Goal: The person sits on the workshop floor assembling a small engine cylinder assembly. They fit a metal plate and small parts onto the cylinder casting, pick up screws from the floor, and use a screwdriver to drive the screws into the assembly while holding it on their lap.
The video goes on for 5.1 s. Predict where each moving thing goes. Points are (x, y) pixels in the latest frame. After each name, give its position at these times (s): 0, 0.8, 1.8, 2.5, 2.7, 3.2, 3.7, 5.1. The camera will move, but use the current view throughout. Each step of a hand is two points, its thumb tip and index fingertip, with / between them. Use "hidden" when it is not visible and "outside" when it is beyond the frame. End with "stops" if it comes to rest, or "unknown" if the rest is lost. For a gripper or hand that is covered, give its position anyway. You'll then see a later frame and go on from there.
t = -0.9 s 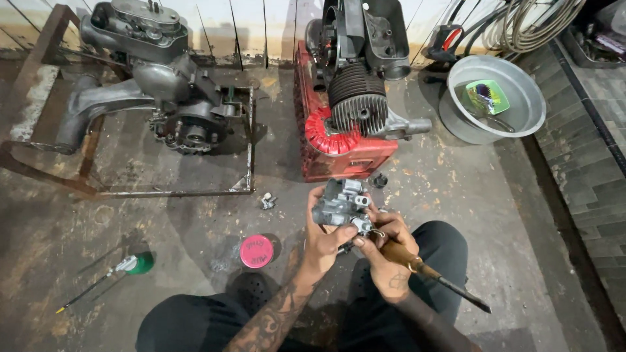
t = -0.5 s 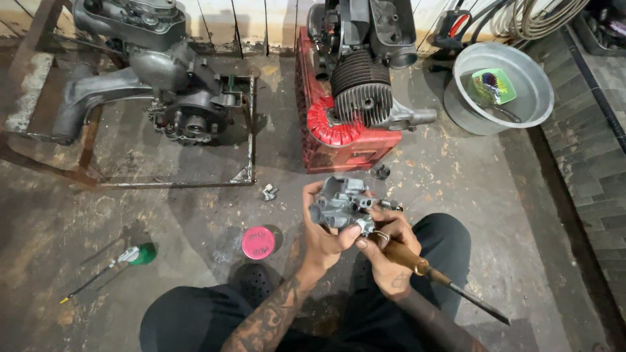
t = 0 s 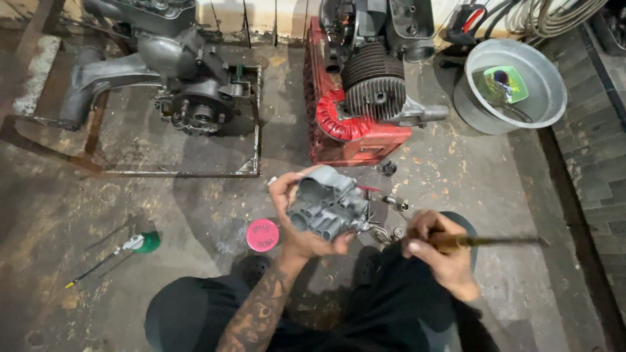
grey metal engine casting assembly: (328, 203) (321, 208) (329, 206) (336, 213) stops
wooden-handled screwdriver: (474, 242) (438, 233) (445, 237) (448, 246) (452, 248) (448, 246) (450, 254) (457, 250)
left hand: (352, 238)/(303, 175) (352, 232)/(295, 187) (357, 231)/(299, 184) (360, 238)/(311, 190) (362, 239)/(321, 193) (363, 235)/(311, 190) (361, 235)/(312, 194) (365, 241)/(315, 189)
right hand: (410, 247)/(425, 242) (462, 259)/(454, 222) (480, 259)/(469, 227) (485, 268)/(461, 261) (481, 273)/(460, 264) (478, 267)/(479, 239) (477, 276)/(460, 266) (484, 272)/(481, 243)

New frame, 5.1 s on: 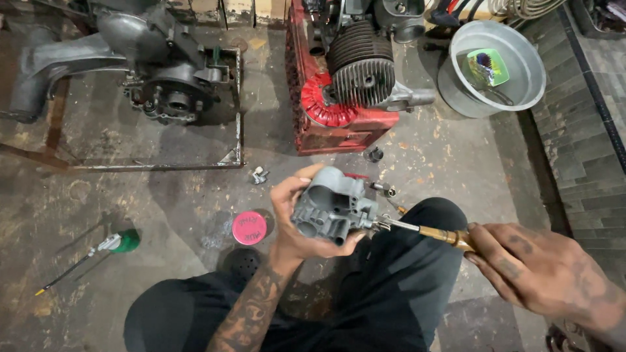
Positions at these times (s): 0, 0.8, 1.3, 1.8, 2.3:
grey metal engine casting assembly: (333, 206) (330, 206) (337, 207) (345, 211) (336, 205)
wooden-handled screwdriver: (450, 237) (443, 243) (449, 240) (456, 256) (454, 250)
left hand: (358, 233)/(306, 182) (358, 228)/(303, 187) (362, 234)/(311, 181) (364, 239)/(323, 193) (361, 233)/(309, 176)
right hand: (476, 257)/(473, 229) (468, 281)/(463, 259) (475, 265)/(476, 239) (478, 269)/(466, 277) (485, 279)/(469, 249)

